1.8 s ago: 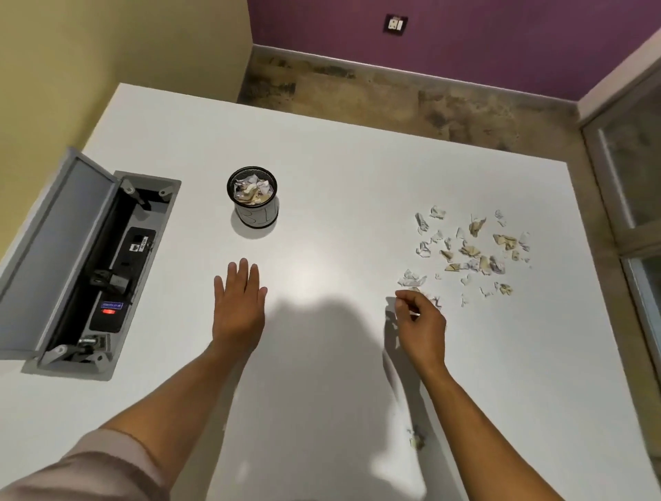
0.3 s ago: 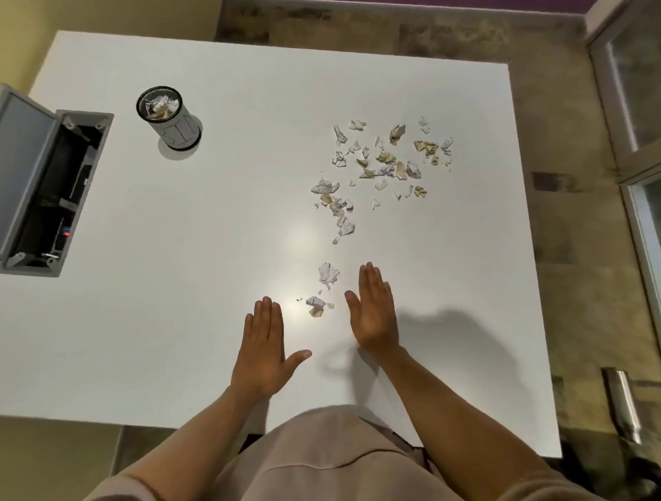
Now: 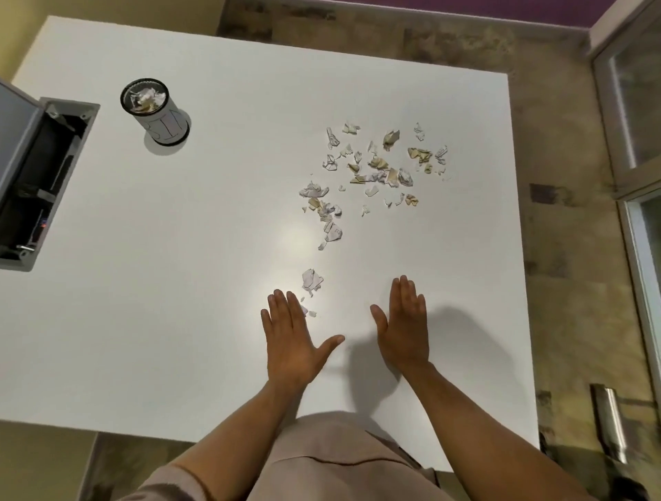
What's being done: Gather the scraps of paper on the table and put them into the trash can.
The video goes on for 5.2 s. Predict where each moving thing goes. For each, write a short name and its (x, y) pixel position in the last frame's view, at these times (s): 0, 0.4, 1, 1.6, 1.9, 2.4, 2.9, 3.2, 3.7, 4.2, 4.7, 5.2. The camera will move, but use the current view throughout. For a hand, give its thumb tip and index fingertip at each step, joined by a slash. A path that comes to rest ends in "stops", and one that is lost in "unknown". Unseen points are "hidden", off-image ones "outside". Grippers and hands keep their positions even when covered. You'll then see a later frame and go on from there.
bunch of yellowish paper scraps: (382, 166) (382, 166) (382, 166) (380, 169) (378, 175) (379, 175) (376, 179) (352, 187) (356, 194) (377, 194) (349, 205) (346, 200)
left hand: (340, 335)/(289, 296) (345, 273)/(306, 249) (299, 205)/(294, 187) (297, 207)/(293, 190) (298, 207)/(293, 190) (297, 206)/(293, 190) (297, 207)/(294, 190) (298, 207)/(294, 191) (298, 206)/(294, 190) (297, 207)/(294, 192) (296, 206)/(296, 189) (319, 220)/(319, 175)
right hand: (377, 306)/(397, 281) (379, 307)/(398, 278) (400, 226)/(422, 209) (381, 191)/(389, 175) (408, 169)/(415, 161) (391, 171)/(393, 160) (387, 133)/(395, 125) (358, 167)/(349, 156) (338, 132)/(351, 119) (320, 190)/(313, 179) (363, 195)/(381, 184) (343, 213)/(357, 184)

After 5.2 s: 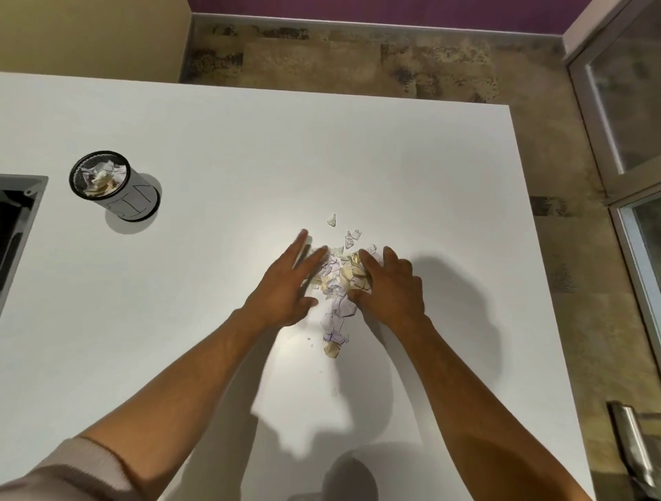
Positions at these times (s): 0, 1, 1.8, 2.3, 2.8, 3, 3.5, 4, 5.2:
bunch of white paper scraps: (328, 274) (300, 275) (93, 208) (112, 176) (125, 177) (118, 174) (110, 173) (112, 175) hidden
bunch of yellowish paper scraps: (351, 271) (342, 282) (164, 222) (129, 196) (139, 205) (132, 209) (142, 218) (147, 219) (81, 181)
left hand: (323, 301)/(319, 248) (287, 280)/(296, 276) (91, 216)/(87, 209) (80, 174)/(86, 165) (97, 174)/(107, 166) (97, 166)/(112, 151) (87, 171)/(102, 163) (85, 171)/(106, 168) (135, 290)/(132, 266)
right hand: (350, 290)/(364, 253) (345, 287)/(341, 278) (155, 239)/(157, 224) (125, 212)/(116, 203) (135, 222)/(127, 210) (128, 224)/(119, 210) (140, 232)/(132, 219) (145, 234)/(138, 220) (98, 182)/(93, 188)

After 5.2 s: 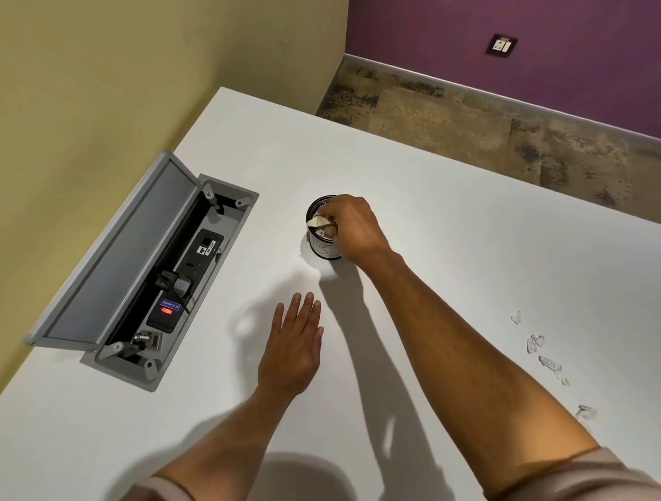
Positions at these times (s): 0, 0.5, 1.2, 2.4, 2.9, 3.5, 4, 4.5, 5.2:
bunch of mixed paper scraps: (529, 409) (529, 409) (529, 409) (529, 409) (529, 409) (529, 409) (529, 409) (517, 417) (501, 412)
bunch of white and purple paper scraps: (565, 433) (565, 433) (565, 433) (565, 433) (565, 433) (565, 433) (559, 429) (529, 410) (512, 417)
left hand: (317, 329)/(314, 302) (317, 329)/(314, 302) (318, 330)/(314, 303) (316, 330)/(312, 306) (406, 407)/(402, 373) (433, 429)/(426, 383) stops
right hand: (337, 228)/(328, 230) (329, 222)/(326, 219) (337, 214)/(322, 215) (403, 276)/(393, 266) (505, 441)/(527, 422) (488, 478)/(533, 478) (566, 445)/(611, 441) (544, 424)/(554, 390) (524, 338)/(535, 313)

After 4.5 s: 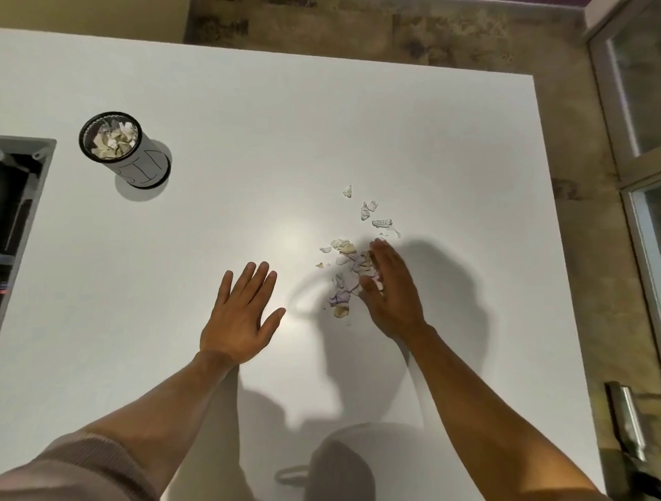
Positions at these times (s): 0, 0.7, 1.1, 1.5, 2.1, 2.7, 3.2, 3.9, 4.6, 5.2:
bunch of mixed paper scraps: (345, 274) (344, 277) (335, 305) (339, 293) (342, 299) (345, 288) (326, 289) (155, 233) (89, 125) (101, 129)
bunch of white and purple paper scraps: (366, 268) (364, 280) (364, 286) (364, 292) (354, 287) (358, 295) (369, 288) (270, 253) (198, 193) (195, 197)
left hand: (277, 308)/(270, 273) (278, 309)/(270, 274) (277, 308)/(270, 273) (277, 308)/(270, 275) (350, 327)/(343, 259) (337, 296)/(342, 299) (330, 298)/(333, 292) (188, 229)/(180, 223) (103, 133)/(111, 138) (120, 141)/(128, 121)
right hand: (365, 272)/(376, 241) (344, 204)/(360, 181) (319, 270)/(315, 239) (380, 259)/(384, 238) (361, 296)/(361, 269) (369, 300)/(360, 291) (369, 298)/(362, 298) (253, 265)/(253, 256) (178, 199)/(178, 191) (172, 200)/(172, 193)

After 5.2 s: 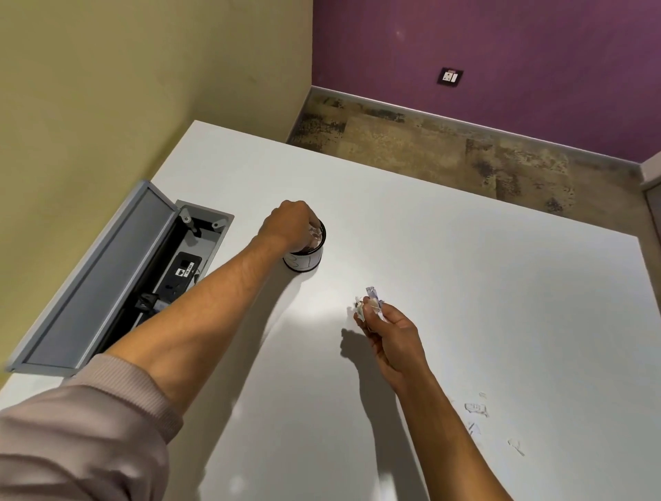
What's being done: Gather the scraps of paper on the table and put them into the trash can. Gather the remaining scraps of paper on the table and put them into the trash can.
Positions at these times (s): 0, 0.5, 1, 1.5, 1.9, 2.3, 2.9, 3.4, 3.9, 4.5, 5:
bunch of white and purple paper scraps: (369, 303) (370, 303) (363, 294) (340, 255) (304, 227) (287, 237) (290, 239) (291, 236) (291, 233) (299, 233) (299, 233)
left hand: (310, 240)/(318, 225) (298, 237)/(305, 233) (304, 230)/(315, 223) (303, 335)/(298, 313) (303, 338)/(299, 314) (303, 339)/(298, 314) (305, 340)/(298, 314) (304, 339)/(299, 314) (304, 339)/(299, 314) (304, 339)/(299, 314) (319, 357)/(316, 337)
right hand: (363, 307)/(360, 299) (368, 305)/(363, 297) (358, 296)/(355, 289) (337, 262)/(338, 256) (321, 233)/(308, 228) (303, 242)/(297, 241) (295, 242)/(288, 237) (298, 241)/(290, 239) (301, 239)/(301, 234) (321, 234)/(310, 237) (431, 358)/(423, 339)

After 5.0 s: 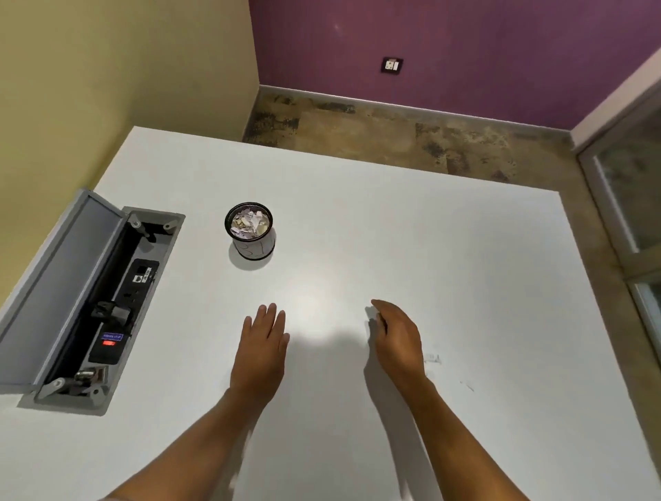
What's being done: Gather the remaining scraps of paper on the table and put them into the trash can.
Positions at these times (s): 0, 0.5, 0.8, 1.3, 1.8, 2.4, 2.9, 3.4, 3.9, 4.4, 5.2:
small bunch of pale paper scraps: (432, 359) (432, 359) (432, 359) (452, 370) (443, 410) (456, 400) (466, 422) (520, 487) (551, 497) outside outside
left hand: (281, 334)/(279, 318) (376, 426)/(353, 385) (417, 422)/(387, 364) (443, 408)/(436, 335) (433, 411)/(433, 374) (441, 405)/(438, 390) (440, 418)/(443, 426) (509, 477)/(509, 484) (500, 453)/(479, 409) (473, 443)/(422, 376) (442, 469)/(449, 448)
right hand: (381, 318)/(375, 302) (453, 429)/(492, 408) (447, 408)/(477, 381) (445, 374)/(453, 340) (437, 416)/(434, 381) (469, 434)/(464, 403) (479, 430)/(487, 447) (494, 446)/(470, 437) (526, 457)/(510, 454) (543, 473)/(525, 474) (528, 470)/(506, 467)

